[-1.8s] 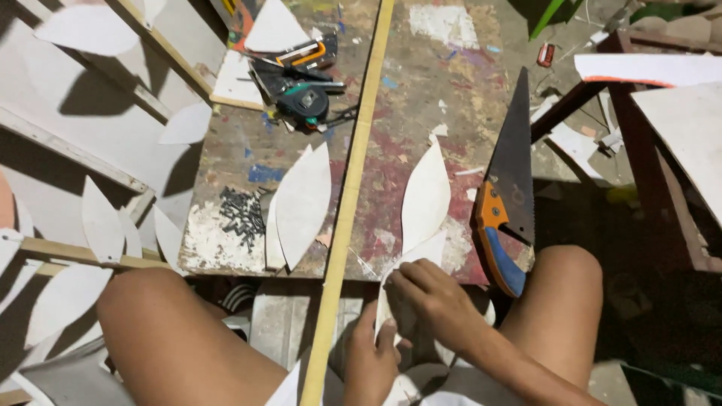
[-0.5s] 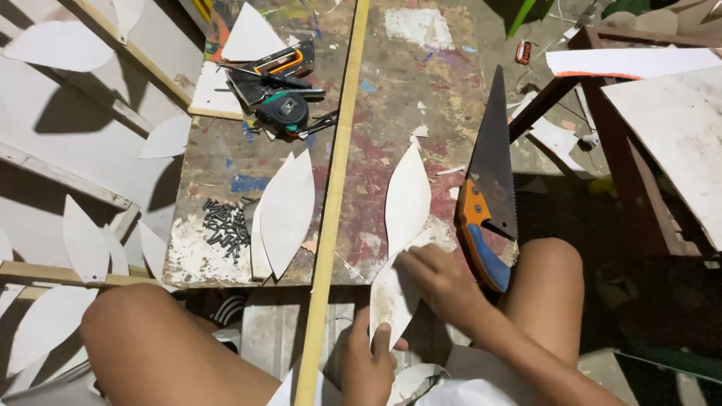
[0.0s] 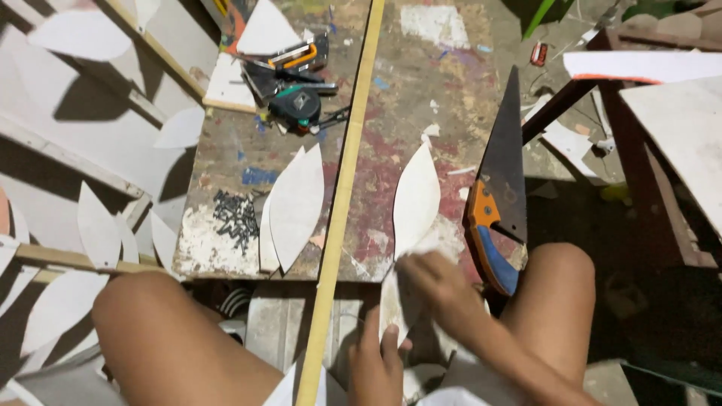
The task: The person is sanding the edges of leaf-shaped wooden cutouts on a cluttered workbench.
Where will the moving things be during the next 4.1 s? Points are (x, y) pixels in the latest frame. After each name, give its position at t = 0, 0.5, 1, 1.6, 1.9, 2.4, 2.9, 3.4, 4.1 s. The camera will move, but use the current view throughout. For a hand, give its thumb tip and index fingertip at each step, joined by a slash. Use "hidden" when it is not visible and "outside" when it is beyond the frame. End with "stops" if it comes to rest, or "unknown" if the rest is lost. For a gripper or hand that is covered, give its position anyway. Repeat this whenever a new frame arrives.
white leaf-shaped cutout with brown smudge: (398, 298) (403, 299) (427, 290) (432, 291) (429, 296) (428, 304) (423, 311) (428, 318) (427, 318)
small dark piece of sandpaper: hidden hidden hidden (435, 307) (444, 284) (447, 279) (448, 274) (446, 282) (446, 283)
left hand: (392, 328)/(386, 305) (398, 333)/(390, 306) (396, 354)/(405, 312) (407, 347)/(412, 315) (407, 344)/(412, 318) (405, 346)/(413, 320) (394, 367)/(400, 344) (388, 360)/(401, 337) (388, 366)/(400, 341)
right hand: (409, 285)/(401, 257) (427, 278)/(410, 260) (447, 285)/(433, 268) (443, 335)/(438, 307) (456, 301)/(449, 281) (459, 300)/(448, 274) (476, 300)/(452, 277) (464, 305)/(453, 278) (469, 309)/(448, 284)

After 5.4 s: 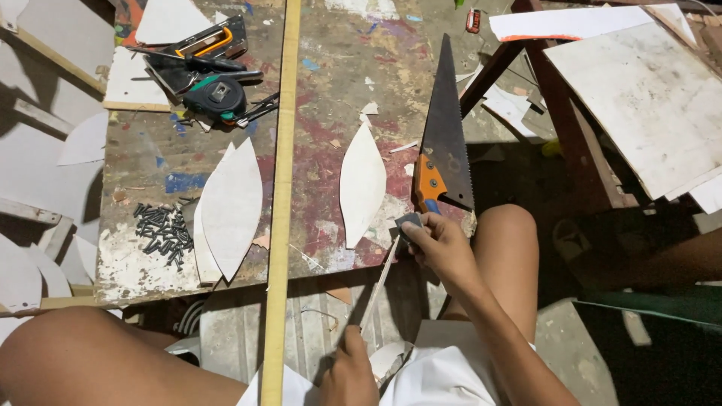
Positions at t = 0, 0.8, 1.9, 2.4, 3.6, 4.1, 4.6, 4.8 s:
white leaf-shaped cutout with brown smudge: (379, 284) (376, 295) (392, 287) (391, 291) (400, 296) (417, 290) (426, 291) (422, 294)
small dark piece of sandpaper: (408, 223) (395, 255) (414, 289) (421, 275) (434, 275) (445, 271) (457, 286) (447, 291)
left hand: (360, 354)/(352, 334) (363, 362)/(349, 331) (365, 331)/(366, 343) (388, 342)/(379, 321) (399, 341)/(400, 322) (406, 339)/(426, 311) (427, 345)/(435, 318) (396, 356)/(424, 320)
right hand: (405, 224)/(415, 238) (387, 244)/(389, 267) (403, 285)/(422, 317) (413, 262)/(421, 289) (427, 260)/(440, 300) (433, 251)/(449, 291) (449, 273)/(466, 319) (435, 272)/(444, 327)

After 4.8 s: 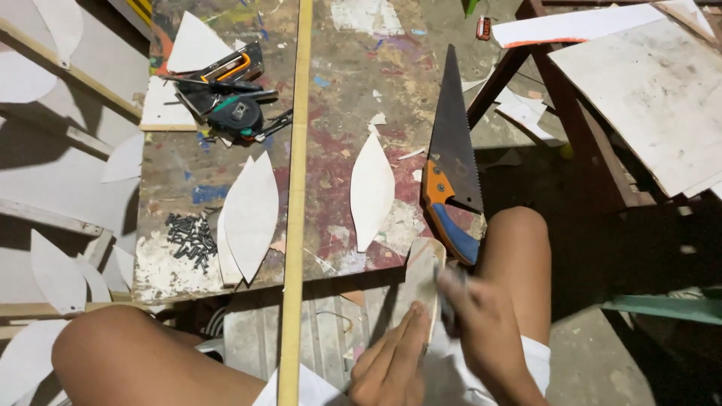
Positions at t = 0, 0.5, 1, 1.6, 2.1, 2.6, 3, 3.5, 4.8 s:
white leaf-shaped cutout with brown smudge: (421, 288) (415, 292) (418, 291) (409, 290) (385, 284) (386, 292) (361, 274) (362, 289) (362, 297)
small dark piece of sandpaper: (450, 288) (425, 297) (425, 316) (432, 298) (406, 277) (428, 266) (442, 252) (410, 240) (386, 271)
left hand: (397, 344)/(424, 312) (382, 339)/(405, 312) (392, 339)/(409, 310) (370, 332)/(398, 315) (368, 322)/(372, 297) (365, 323)/(351, 302) (339, 321)/(326, 315) (328, 329)/(336, 300) (349, 331)/(355, 290)
right hand: (438, 270)/(449, 323) (413, 292)/(431, 332) (417, 293)/(422, 336) (424, 286)/(442, 327) (404, 260)/(415, 299) (423, 269)/(414, 279) (436, 262)/(451, 255) (415, 247)/(412, 228) (384, 291)/(401, 311)

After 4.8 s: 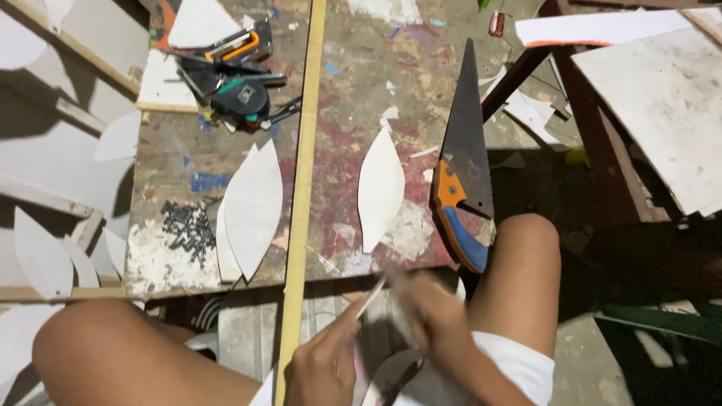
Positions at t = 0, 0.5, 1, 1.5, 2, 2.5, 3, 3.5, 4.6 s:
white leaf-shaped cutout with brown smudge: (367, 302) (375, 293) (380, 288) (380, 294) (390, 287) (388, 300) (394, 287) (405, 272) (393, 200)
small dark piece of sandpaper: (394, 276) (408, 257) (417, 242) (412, 254) (391, 285) (404, 275) (396, 299) (449, 234) (442, 261)
left hand: (351, 336)/(360, 294) (355, 333)/(364, 299) (357, 333)/(363, 296) (362, 335)/(369, 302) (367, 322)/(382, 300) (383, 313)/(391, 289) (370, 329)/(387, 295) (392, 325)/(403, 300) (233, 242)/(220, 218)
right hand: (391, 298)/(407, 320) (408, 277)/(406, 278) (426, 254)/(420, 237) (417, 273)/(405, 250) (406, 306)/(392, 286) (411, 297)/(402, 275) (413, 335)/(396, 301) (460, 258)/(455, 234) (447, 270)/(439, 255)

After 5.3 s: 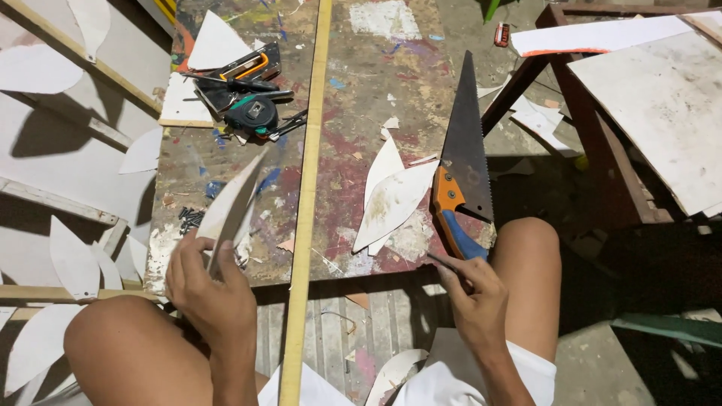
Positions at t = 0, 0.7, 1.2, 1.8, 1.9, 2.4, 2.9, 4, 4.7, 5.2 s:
small dark piece of sandpaper: (440, 259) (465, 256) (438, 252) (432, 255) (433, 256) (427, 248) (422, 249) (409, 242) stops
plain greyish-white leaf-shaped cutout: (231, 206) (394, 273) (390, 278) (389, 280) (388, 281) (387, 278) (387, 281) (374, 274) (361, 281) (369, 284)
cream-white leaf-shaped cutout: (239, 220) (223, 225) stops
left hand: (222, 243)/(215, 248) (356, 322)/(382, 278) (355, 327)/(384, 280) (356, 326)/(385, 281) (353, 329)/(385, 283) (355, 321)/(383, 279) (360, 319)/(385, 277) (354, 309)/(360, 282) (369, 297)/(359, 281) (379, 297)/(371, 276)
right hand: (442, 268)/(437, 250) (457, 262)/(459, 254) (439, 252)/(447, 261) (436, 256)/(439, 263) (434, 256)/(440, 268) (431, 256)/(424, 240) (442, 261)/(421, 243) (417, 255)/(408, 238) (418, 255)/(395, 238) (401, 265)/(389, 255)

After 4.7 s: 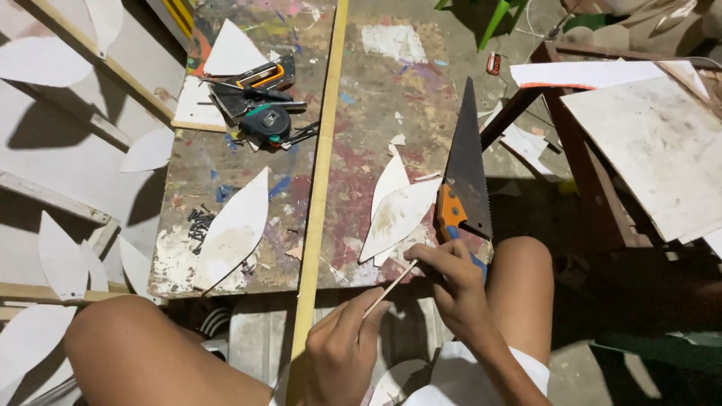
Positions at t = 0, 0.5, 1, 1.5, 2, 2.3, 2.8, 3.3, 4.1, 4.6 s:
small dark piece of sandpaper: (412, 255) (418, 255) (425, 256) (432, 256) hidden hidden hidden hidden hidden hidden
plain greyish-white leaf-shaped cutout: (387, 291) (393, 295) (405, 292) (416, 288) (420, 280) (405, 291) (359, 293) (378, 284) (388, 288) (394, 287)
left hand: (388, 307)/(378, 291) (397, 307)/(391, 287) (390, 311)/(399, 291) (408, 315)/(416, 290) (401, 303)/(405, 290) (386, 309)/(390, 300) (322, 316)/(314, 288) (382, 294)/(385, 278) (372, 302)/(385, 287) (376, 304)/(378, 289)
right hand: (429, 269)/(409, 252) (419, 277)/(408, 268) (439, 276)/(424, 266) (430, 279)/(433, 252) (434, 292)/(416, 273) (446, 273)/(426, 257) (430, 292)/(410, 265) (403, 278)/(398, 260) (428, 276)/(412, 267) (430, 274)/(424, 267)

